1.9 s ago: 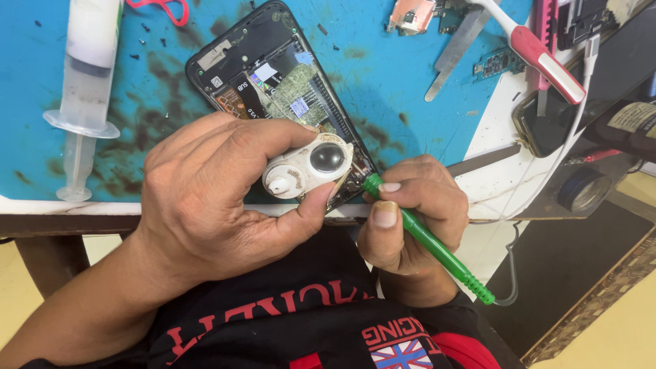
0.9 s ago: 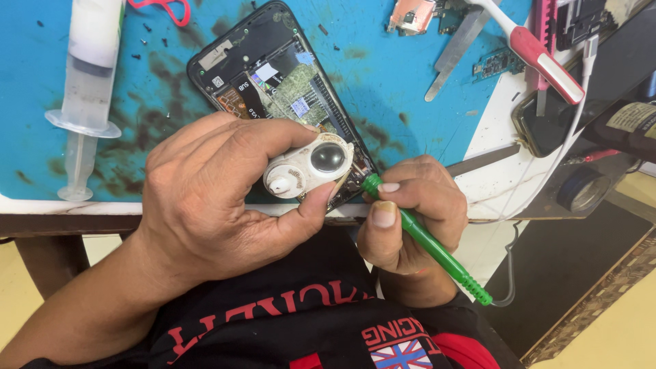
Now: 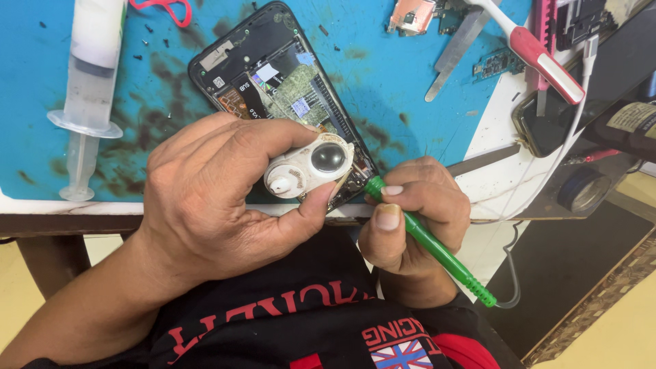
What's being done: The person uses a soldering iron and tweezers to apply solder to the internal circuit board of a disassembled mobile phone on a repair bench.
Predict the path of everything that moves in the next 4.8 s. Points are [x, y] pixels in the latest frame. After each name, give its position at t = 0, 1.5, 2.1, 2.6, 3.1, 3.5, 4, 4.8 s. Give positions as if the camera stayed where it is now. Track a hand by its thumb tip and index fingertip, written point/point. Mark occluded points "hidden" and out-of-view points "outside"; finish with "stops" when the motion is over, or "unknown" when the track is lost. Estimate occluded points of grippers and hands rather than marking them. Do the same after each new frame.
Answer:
white magnifying loupe: [310, 167] [301, 181] [302, 181] [303, 183] [306, 180] [304, 185] stops
green soldering iron: [418, 231] [497, 255] [467, 272] [515, 248] [456, 283] [457, 278] [481, 275] [518, 250]
left hand: [333, 179]/[308, 142] [320, 194]/[300, 155] [324, 191]/[304, 151] [322, 193]/[307, 158] [327, 191]/[309, 154] [323, 195]/[308, 161] stops
right hand: [383, 201]/[403, 188] [465, 226]/[470, 211] [446, 249]/[454, 240] [533, 226]/[493, 225] [452, 257]/[455, 257] [455, 250]/[455, 256] [470, 242]/[472, 247] [505, 223]/[525, 218]

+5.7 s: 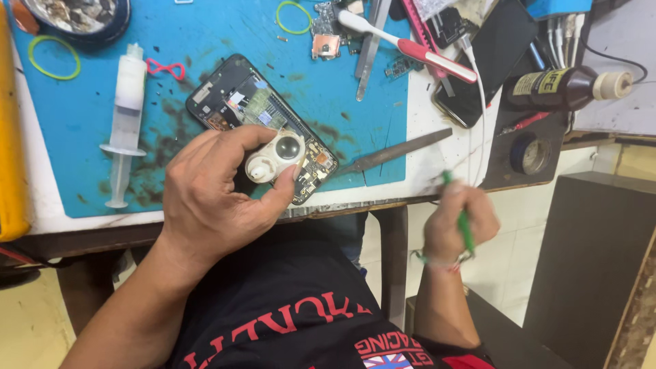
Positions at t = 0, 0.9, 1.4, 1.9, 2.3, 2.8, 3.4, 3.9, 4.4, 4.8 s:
green soldering iron: [457, 205] [473, 199] [479, 194] [452, 212] [418, 195] [380, 178] [364, 185] [361, 184] [360, 184] [366, 180]
left hand: [290, 165]/[272, 140] [293, 163]/[272, 136] [294, 164]/[272, 136] [292, 163]/[271, 137] [293, 161]/[271, 134] [293, 150]/[269, 122] [293, 152]/[269, 126] stops
right hand: [461, 180]/[446, 190] [473, 176]/[458, 180] [467, 173]/[469, 170] [438, 187]/[445, 193] [402, 181]/[416, 171] [358, 166]/[364, 155] [340, 178]/[349, 163] stops

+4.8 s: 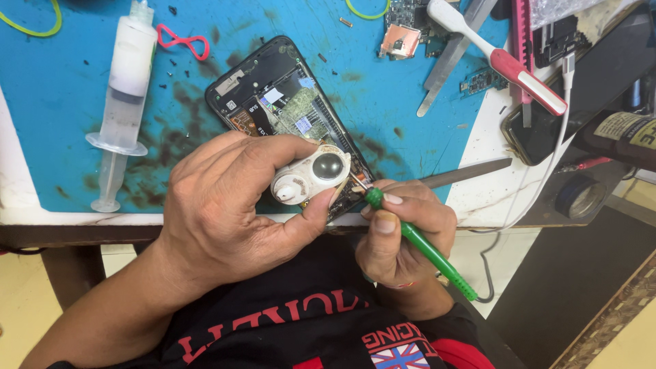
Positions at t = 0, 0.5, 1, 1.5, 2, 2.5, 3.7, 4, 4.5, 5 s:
right hand: [381, 214]/[397, 200] [376, 207]/[392, 199] [375, 210]/[386, 197] [373, 212]/[385, 196] [374, 207]/[384, 193] [375, 209]/[389, 194] [379, 209]/[393, 192] [377, 207]/[388, 192] [383, 212]/[391, 199] [376, 205]/[389, 191]

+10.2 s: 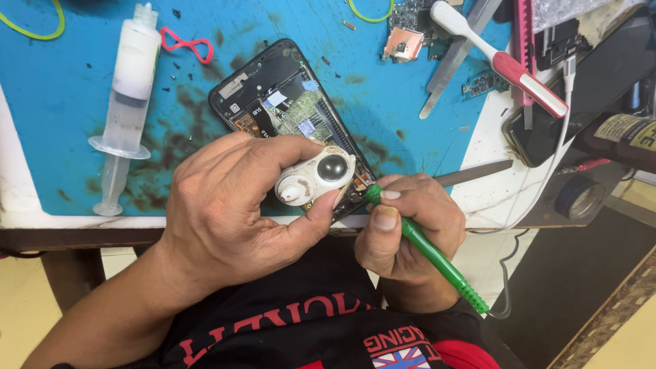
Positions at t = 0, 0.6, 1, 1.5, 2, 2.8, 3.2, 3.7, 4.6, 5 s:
green soldering iron: [416, 237] [415, 238] [415, 237] [416, 237] [416, 236] [417, 237] [416, 238] [416, 239] [424, 244] [438, 234]
right hand: [379, 206]/[391, 195] [380, 205]/[390, 194] [382, 205]/[391, 195] [383, 204]/[393, 193] [383, 204]/[392, 194] [383, 205]/[394, 194] [382, 205]/[391, 196] [382, 205]/[390, 196] [389, 211]/[403, 199] [409, 200]/[424, 188]

